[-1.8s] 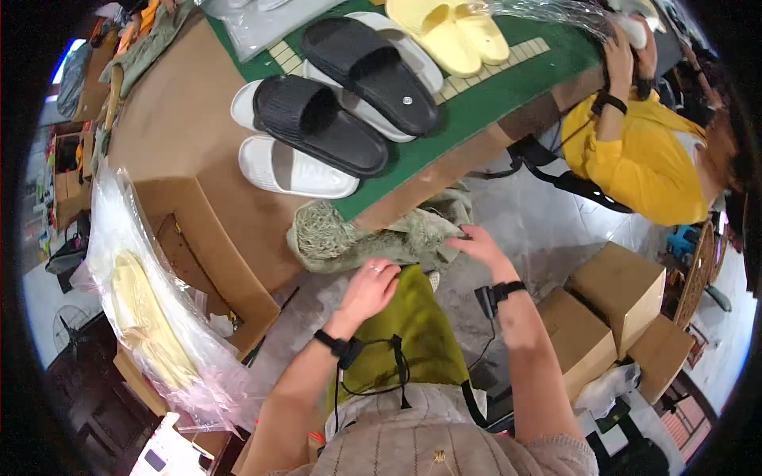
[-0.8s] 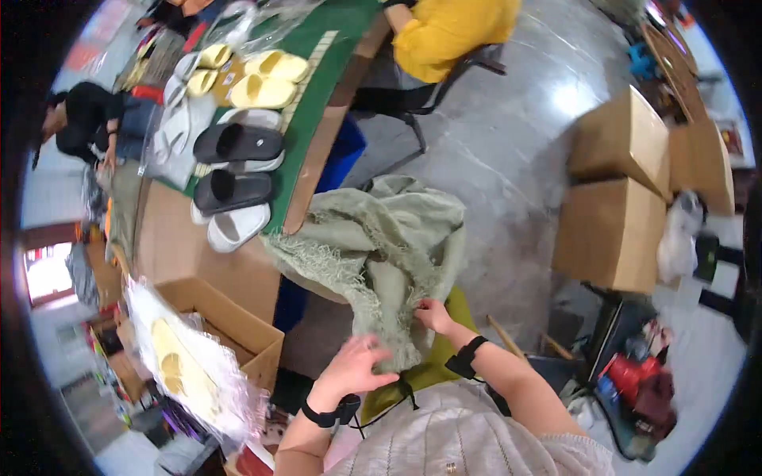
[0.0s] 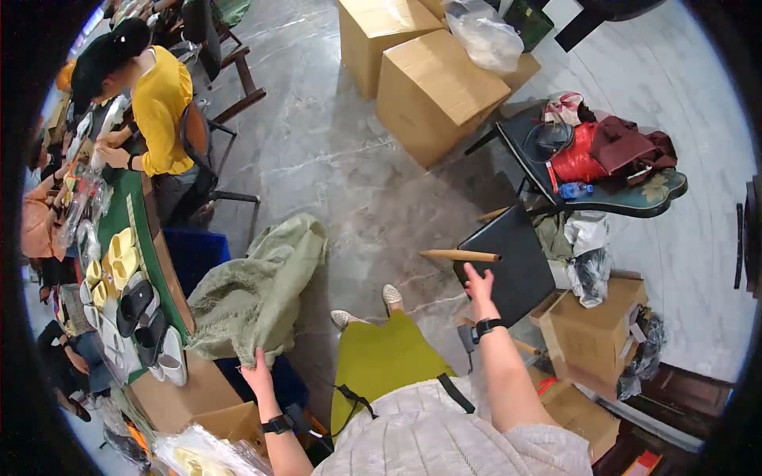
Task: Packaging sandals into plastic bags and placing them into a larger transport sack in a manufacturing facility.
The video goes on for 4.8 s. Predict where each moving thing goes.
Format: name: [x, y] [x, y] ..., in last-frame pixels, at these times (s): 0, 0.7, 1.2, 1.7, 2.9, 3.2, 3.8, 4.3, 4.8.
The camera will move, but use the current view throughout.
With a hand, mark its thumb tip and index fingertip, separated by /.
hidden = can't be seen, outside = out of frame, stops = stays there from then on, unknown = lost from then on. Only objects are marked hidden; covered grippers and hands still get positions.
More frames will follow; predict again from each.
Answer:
green woven sack: [256, 292] [247, 298] [230, 280] [227, 283] [249, 313] [255, 322] [269, 273] [281, 277] [282, 275]
black padded wooden chair: [506, 264] [485, 266] [396, 226] [306, 224] stops
left hand: [257, 349]/[250, 346] [271, 369]/[265, 370] [238, 331]/[232, 328] [238, 325]/[234, 323] [292, 361]/[276, 357] [326, 373]/[312, 359] [363, 328]/[349, 309] [375, 327]/[379, 327] [387, 325]/[377, 313]
right hand: [467, 264]/[482, 268] [476, 248]/[478, 247] [365, 199]/[369, 196] [286, 220]/[292, 227] [293, 276]/[296, 265] [262, 301]/[263, 283] [235, 141]/[232, 146] [286, 166]/[287, 167] [316, 172]/[320, 167]

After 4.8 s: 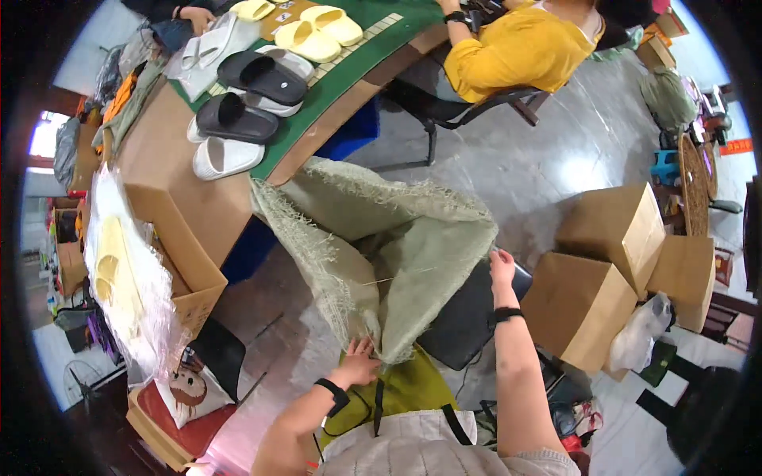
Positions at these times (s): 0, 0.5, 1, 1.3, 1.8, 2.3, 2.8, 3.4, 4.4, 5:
green woven sack: [375, 250] [375, 252] [381, 238] [374, 237] [337, 257] stops
bagged pair of yellow sandals: [116, 271] [116, 271] [116, 271] [116, 271] [116, 271] [116, 271] [118, 280] [135, 257] [345, 237] hidden
left hand: [372, 378]/[377, 362] [352, 327]/[347, 344] [403, 321]/[403, 334] [395, 322]/[389, 332] [315, 337]/[303, 340] [224, 355]/[228, 355] [131, 362]/[128, 354] [117, 291]/[108, 281] [128, 283]/[117, 271] [129, 295]/[117, 285]
right hand: [494, 251]/[497, 250] [476, 258]/[473, 261] [499, 199]/[505, 211] [495, 197]/[508, 207] [441, 269]/[453, 259] [320, 295]/[325, 281] [117, 294]/[127, 279] [129, 269]/[138, 255] [343, 230]/[352, 238] [307, 194]/[323, 199]

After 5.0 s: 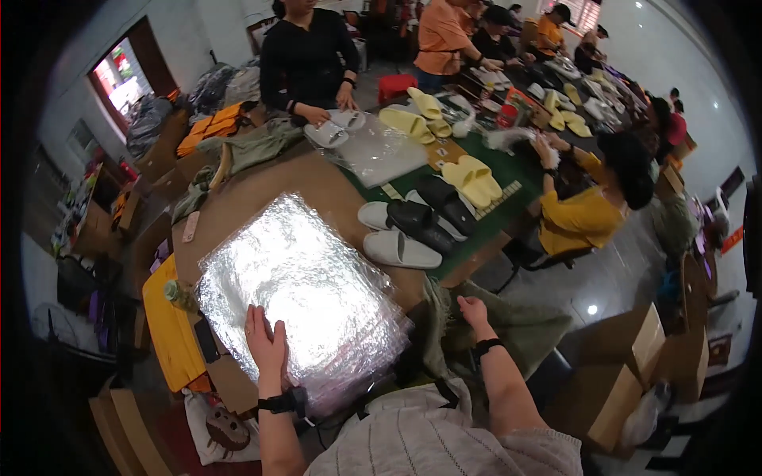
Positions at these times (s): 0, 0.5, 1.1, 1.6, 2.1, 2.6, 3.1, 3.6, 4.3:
pair of black sandals: [432, 214] [426, 210] [419, 193] [302, 305] [302, 304] [365, 273] [428, 323] [397, 344] [360, 340]
left hand: [279, 324]/[260, 308] [279, 329]/[262, 316] [283, 327]/[263, 313] [284, 322]/[264, 304] [284, 326]/[266, 309] [300, 331]/[266, 302] [321, 347]/[314, 327] [298, 324]/[302, 316] [311, 345]/[317, 326]
right hand: [460, 298]/[464, 304] [434, 223]/[449, 205] [443, 199]/[446, 193] [311, 297]/[324, 276] [309, 306]/[326, 287] [375, 272]/[395, 275] [450, 328]/[451, 311] [416, 358]/[429, 351] [359, 348]/[376, 343]

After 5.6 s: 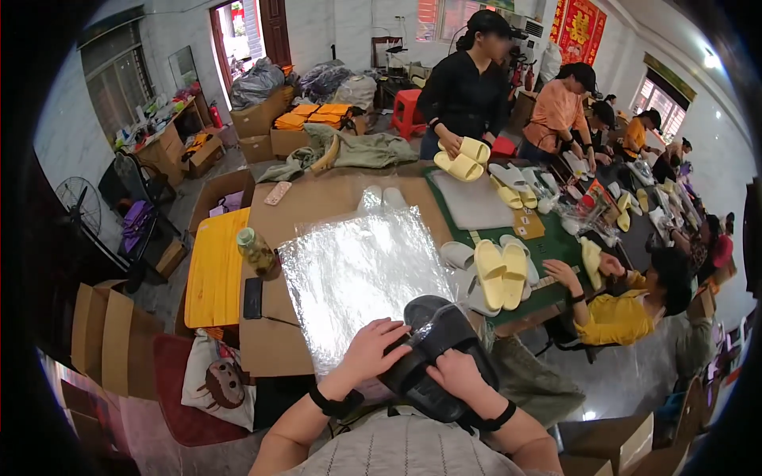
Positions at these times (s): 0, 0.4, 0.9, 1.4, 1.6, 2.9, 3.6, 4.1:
pair of black sandals: [435, 355] [423, 345] [394, 282] [387, 294] [387, 294] [489, 372] hidden hidden
clear plastic bag: [369, 288] [376, 291] [381, 296] [378, 301] [373, 301] [483, 375] hidden hidden
left hand: [408, 349]/[408, 329] [414, 353]/[424, 343] [425, 377]/[435, 370] [354, 327]/[342, 303] [352, 328]/[342, 304] [346, 329]/[342, 312] stops
right hand: [428, 370]/[442, 368] [425, 355]/[434, 355] [393, 286]/[406, 283] [461, 386]/[464, 389] [442, 325]/[445, 325] [502, 362]/[503, 369] [501, 306]/[506, 302] [501, 275]/[508, 276]

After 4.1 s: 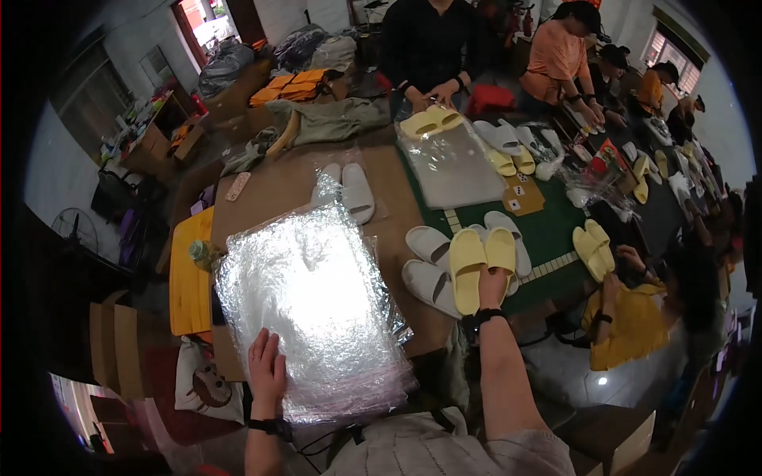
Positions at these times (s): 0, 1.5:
pair of yellow sandals: [482, 262] [394, 370]
left hand: [281, 357]/[276, 338] [306, 368]/[281, 330]
right hand: [482, 265]/[492, 265] [402, 351]/[417, 355]

